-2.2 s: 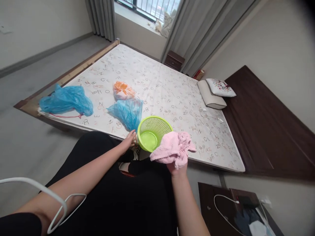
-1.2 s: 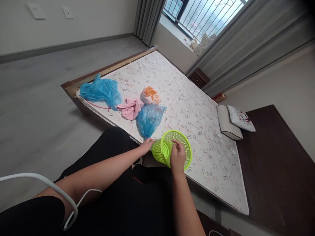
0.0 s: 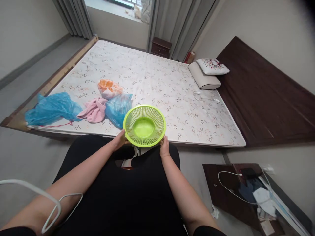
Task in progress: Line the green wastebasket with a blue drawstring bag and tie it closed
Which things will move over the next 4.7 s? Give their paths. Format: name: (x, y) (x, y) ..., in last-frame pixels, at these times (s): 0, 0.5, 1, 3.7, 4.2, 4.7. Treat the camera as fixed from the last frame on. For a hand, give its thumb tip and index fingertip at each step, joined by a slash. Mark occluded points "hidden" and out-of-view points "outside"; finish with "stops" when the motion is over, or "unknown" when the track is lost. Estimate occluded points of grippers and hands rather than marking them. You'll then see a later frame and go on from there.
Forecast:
left hand: (126, 128)/(133, 128) (129, 132)/(136, 132) (131, 132)/(133, 130) (130, 131)/(132, 128) (109, 123)/(105, 115) unknown
right hand: (166, 135)/(160, 131) (162, 135)/(154, 132) (157, 136)/(158, 132) (162, 151)/(160, 148) (167, 147)/(171, 143) (164, 146)/(164, 143)

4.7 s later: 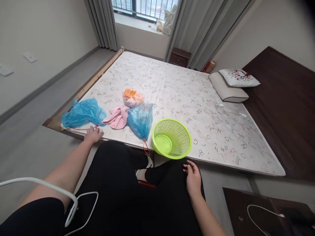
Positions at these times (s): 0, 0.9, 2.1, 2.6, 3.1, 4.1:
blue drawstring bag: (84, 114) (97, 171) (137, 178) (143, 178) (143, 187) (146, 211)
right hand: (188, 164)/(187, 161) (125, 161)/(133, 136) (154, 149)/(153, 143) (156, 152)/(156, 143) (166, 155)/(161, 147) (191, 209)/(188, 164)

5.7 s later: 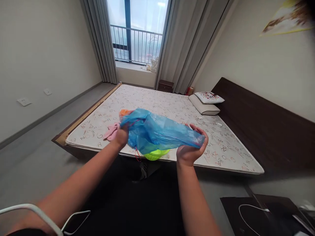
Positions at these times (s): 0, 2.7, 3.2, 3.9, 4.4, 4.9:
green plastic wastebasket: (157, 153) (157, 153) (157, 153) (157, 153) (157, 153) (166, 126)
blue drawstring bag: (158, 132) (156, 141) (150, 148) (157, 147) (154, 145) (154, 147)
right hand: (199, 136)/(196, 130) (178, 152)/(176, 150) (171, 154)/(171, 152) (174, 142)/(172, 141) (172, 143)/(172, 141) (170, 141)/(169, 139)

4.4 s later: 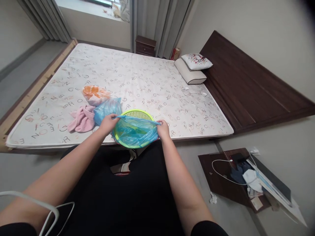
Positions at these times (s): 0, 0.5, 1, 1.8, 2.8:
green plastic wastebasket: (135, 129) (136, 135) (136, 141) (135, 145) (128, 143)
blue drawstring bag: (136, 131) (136, 135) (136, 142) (136, 146) (137, 140)
left hand: (120, 117)/(120, 118) (124, 117)/(124, 117) (129, 125)/(128, 127) (123, 129)/(123, 130) (120, 137)/(119, 132)
right hand: (157, 125)/(156, 123) (154, 125)/(153, 123) (149, 122)/(149, 122) (158, 131)/(158, 130) (129, 146)/(127, 144)

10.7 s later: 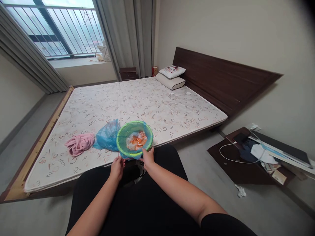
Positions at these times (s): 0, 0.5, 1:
green plastic wastebasket: (134, 140) (129, 139) (123, 143)
blue drawstring bag: (134, 142) (128, 141) (122, 144)
orange and white plastic bag: (137, 140) (131, 141) (126, 146)
left hand: (123, 156)/(121, 158) (110, 152)/(111, 151) (116, 151)/(103, 141)
right hand: (143, 148)/(151, 143) (146, 133)/(144, 135) (138, 142)/(139, 140)

